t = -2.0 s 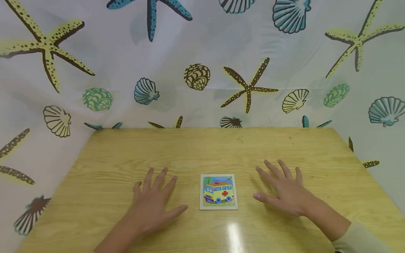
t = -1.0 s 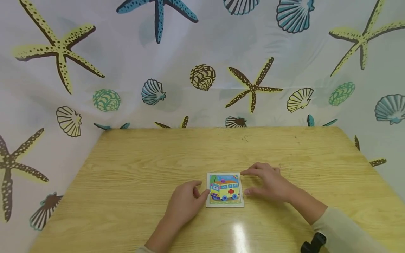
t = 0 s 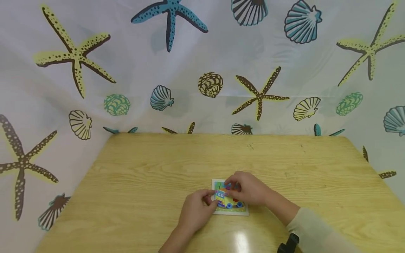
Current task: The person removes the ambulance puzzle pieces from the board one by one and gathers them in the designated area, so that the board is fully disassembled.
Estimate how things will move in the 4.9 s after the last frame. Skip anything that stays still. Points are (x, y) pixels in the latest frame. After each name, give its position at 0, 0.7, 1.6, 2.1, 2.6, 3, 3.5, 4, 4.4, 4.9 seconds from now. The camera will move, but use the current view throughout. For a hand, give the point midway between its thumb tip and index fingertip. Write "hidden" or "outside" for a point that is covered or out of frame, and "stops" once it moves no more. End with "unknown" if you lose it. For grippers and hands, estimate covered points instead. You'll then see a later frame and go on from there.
green puzzle piece with tree: (219, 186) (218, 186) (218, 186) (218, 185) (222, 184) (230, 181) (249, 181) (254, 183) (252, 184) hidden
right hand: (212, 184) (206, 181) (204, 182) (203, 182) (209, 179) (216, 176) (233, 173) (238, 177) (236, 176) (222, 177)

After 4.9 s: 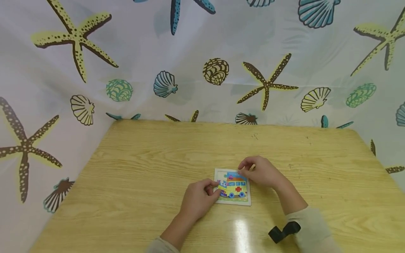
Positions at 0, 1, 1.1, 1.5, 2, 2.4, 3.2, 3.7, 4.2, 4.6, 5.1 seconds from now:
blue puzzle piece with siren and roof: (232, 176) (232, 176) (233, 175) (232, 176) (232, 175) (232, 175) (254, 172) (265, 171) (272, 174) (273, 174) hidden
right hand: (225, 167) (214, 173) (214, 173) (217, 169) (218, 169) (218, 168) (238, 164) (247, 164) (254, 167) (255, 168) (240, 167)

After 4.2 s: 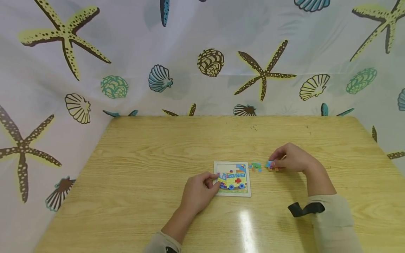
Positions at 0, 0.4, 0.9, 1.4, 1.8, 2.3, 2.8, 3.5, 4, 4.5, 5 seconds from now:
blue and orange corner puzzle piece: (241, 168) (241, 168) (241, 168) (241, 168) (242, 168) (243, 168) (248, 166) (265, 162) (277, 162) (291, 164) (293, 166)
right hand: (253, 159) (254, 161) (239, 160) (226, 165) (224, 168) (224, 169) (233, 161) (248, 157) (258, 158) (270, 159) (273, 161)

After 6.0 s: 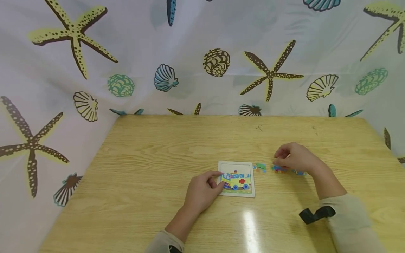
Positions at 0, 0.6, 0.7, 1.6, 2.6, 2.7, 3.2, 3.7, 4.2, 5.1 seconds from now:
puzzle piece with ambulance windshield eyes: (227, 176) (227, 176) (227, 176) (226, 177) (226, 176) (227, 175) (246, 174) (259, 177) (256, 178) hidden
right hand: (256, 157) (235, 163) (232, 163) (215, 173) (216, 171) (217, 170) (233, 169) (242, 170) (243, 170) (220, 171)

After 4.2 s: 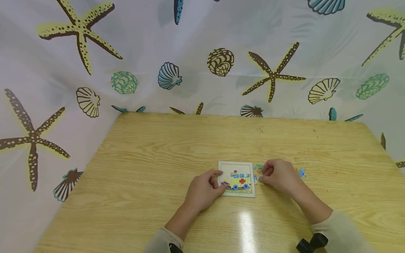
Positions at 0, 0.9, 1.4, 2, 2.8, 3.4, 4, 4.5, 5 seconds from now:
yellow puzzle piece with blue window: (235, 178) (235, 178) (237, 176) (243, 173) (268, 180) (278, 179) (276, 181) hidden hidden
right hand: (244, 171) (222, 171) (223, 171) (228, 167) (250, 171) (261, 172) (259, 173) (239, 173) (233, 174)

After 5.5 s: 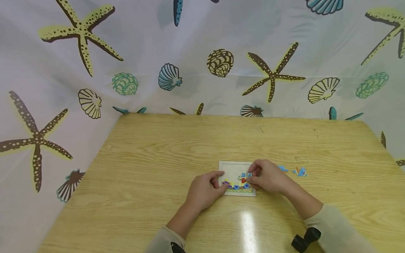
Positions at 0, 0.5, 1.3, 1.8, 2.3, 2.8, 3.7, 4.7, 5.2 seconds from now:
puzzle piece with red cross: (246, 178) (246, 177) (269, 176) (288, 178) (300, 181) (299, 182) hidden (300, 183) (300, 183)
right hand: (233, 172) (234, 170) (254, 169) (269, 171) (279, 173) (281, 175) (248, 173) (216, 177) (215, 178)

